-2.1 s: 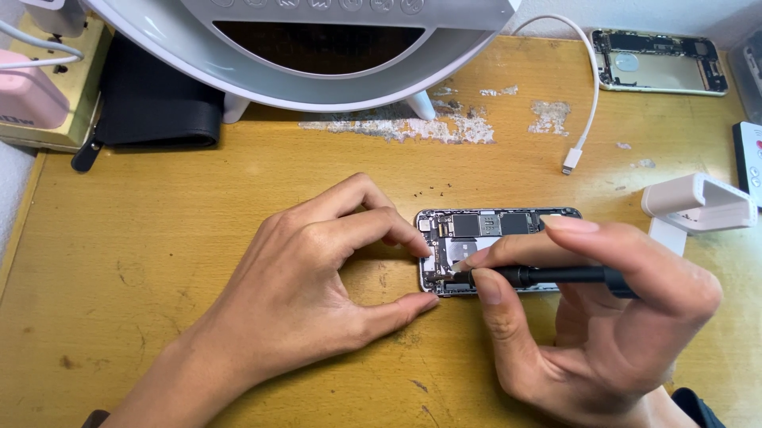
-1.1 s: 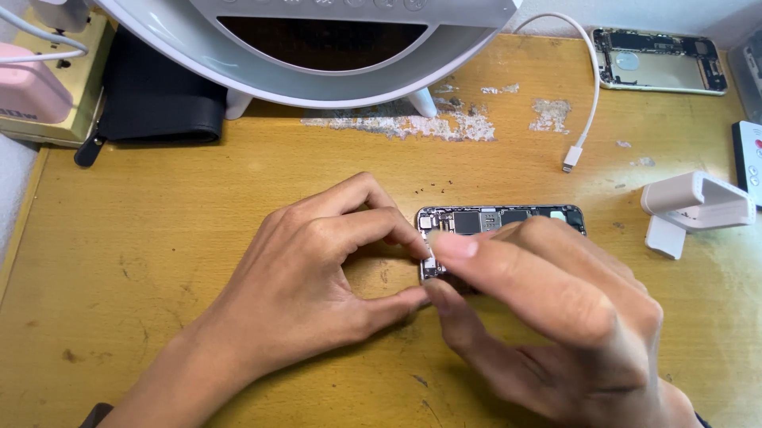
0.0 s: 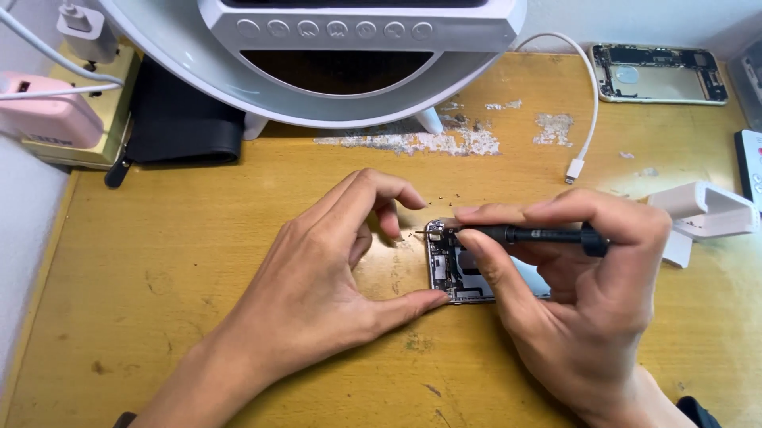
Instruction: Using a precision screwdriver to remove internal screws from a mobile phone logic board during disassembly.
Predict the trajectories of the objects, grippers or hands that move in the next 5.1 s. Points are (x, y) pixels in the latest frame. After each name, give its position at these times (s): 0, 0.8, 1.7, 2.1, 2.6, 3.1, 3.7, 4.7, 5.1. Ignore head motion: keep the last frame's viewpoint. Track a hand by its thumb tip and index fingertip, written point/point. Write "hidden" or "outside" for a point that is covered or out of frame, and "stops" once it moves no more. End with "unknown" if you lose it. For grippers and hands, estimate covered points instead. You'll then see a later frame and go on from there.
black precision screwdriver: (524, 235) (534, 260) (535, 261) (533, 272) (548, 234) (535, 227) (515, 222) (478, 199) (484, 221)
left hand: (445, 304)/(416, 212) (420, 258)/(415, 244) (422, 269)/(422, 257) (428, 276)/(428, 267) (438, 286)/(431, 233) (437, 277)/(427, 233) (438, 279)/(429, 234) (439, 281)/(428, 233) (438, 283)/(409, 213)
right hand: (468, 245)/(549, 217) (485, 255)/(565, 254) (483, 245)/(584, 225) (470, 266)/(586, 227) (501, 236)/(622, 184) (486, 240)/(584, 183) (469, 233)/(540, 172) (449, 198)/(472, 131) (431, 231)/(515, 165)

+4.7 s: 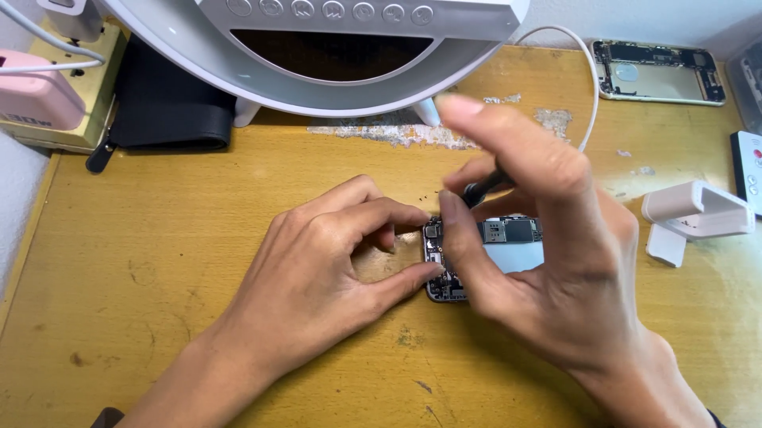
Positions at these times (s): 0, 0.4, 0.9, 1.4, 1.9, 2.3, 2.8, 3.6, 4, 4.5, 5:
black precision screwdriver: (480, 190) (484, 213) (510, 197) (519, 190) (518, 191) (528, 206) (515, 210) (485, 208) (488, 201) (481, 215) (543, 174)
left hand: (436, 274)/(427, 226) (435, 276)/(408, 205) (425, 257)/(406, 225) (415, 245)/(409, 237) (418, 250)/(413, 230) (442, 284)/(424, 212) (441, 282)/(425, 221) (443, 281)/(427, 223) (441, 280)/(429, 222) (446, 279)/(428, 228) (440, 284)/(422, 208)
right hand: (449, 189)/(476, 119) (430, 223)/(519, 155) (456, 199)/(558, 125) (471, 186)/(573, 119) (469, 186)/(567, 122) (472, 207)/(598, 135) (463, 211)/(547, 150) (437, 218)/(497, 160) (440, 216)/(502, 155) (432, 226)/(501, 169) (484, 179)/(608, 95)

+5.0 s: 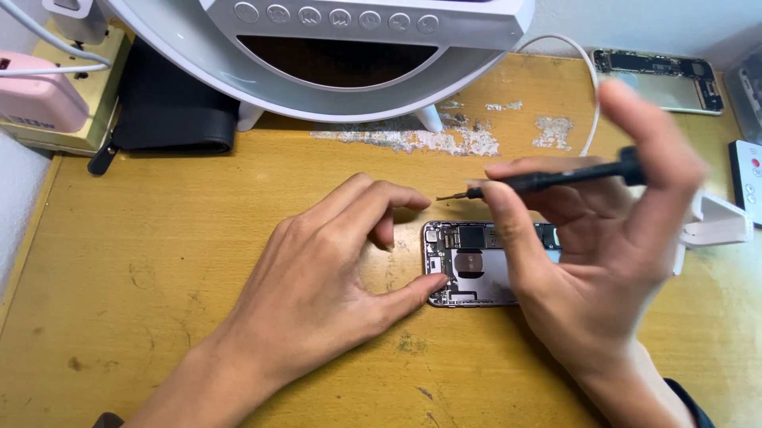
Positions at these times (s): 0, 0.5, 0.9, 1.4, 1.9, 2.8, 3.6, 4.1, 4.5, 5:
black precision screwdriver: (545, 180) (518, 189) (519, 189) (530, 200) (526, 203) (524, 203) (602, 190) (592, 197) (584, 201) (569, 207)
opened phone with exposed logic board: (505, 264) (505, 265) (504, 267) (502, 267) (502, 267) (502, 267) (490, 267) stops
left hand: (441, 288)/(424, 212) (438, 286)/(421, 205) (437, 287)/(421, 206) (418, 241)/(412, 231) (414, 239)/(411, 236) (412, 241)/(414, 235) (421, 267)/(428, 222) (429, 265)/(425, 228) stops
right hand: (486, 184)/(610, 103) (467, 197)/(548, 131) (468, 198)/(551, 131) (482, 200)/(580, 136) (478, 201)/(572, 138) (477, 204)/(566, 140) (546, 179)/(677, 110) (538, 193)/(645, 130) (528, 211)/(625, 143) (514, 215)/(597, 158)

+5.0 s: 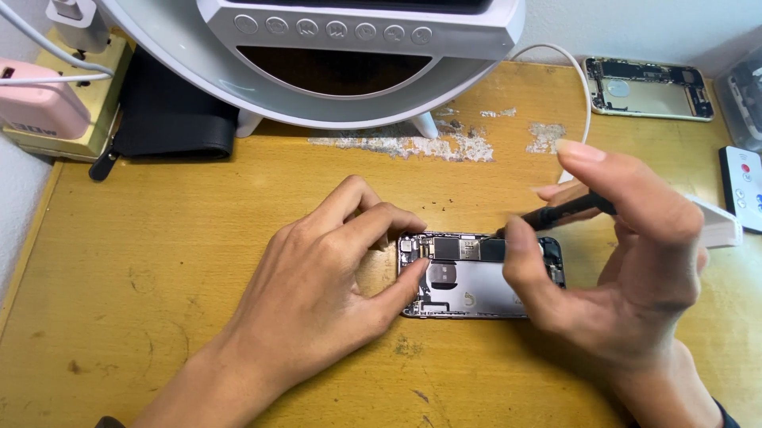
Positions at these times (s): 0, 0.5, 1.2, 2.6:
black precision screwdriver: (560, 213) (558, 213) (557, 212) (534, 220)
left hand: (424, 271)/(418, 233) (425, 269)/(419, 233) (423, 270)/(420, 233) (415, 248)/(412, 238)
right hand: (507, 220)/(585, 166) (525, 211)/(582, 160) (499, 214)/(579, 166) (487, 221)/(566, 180)

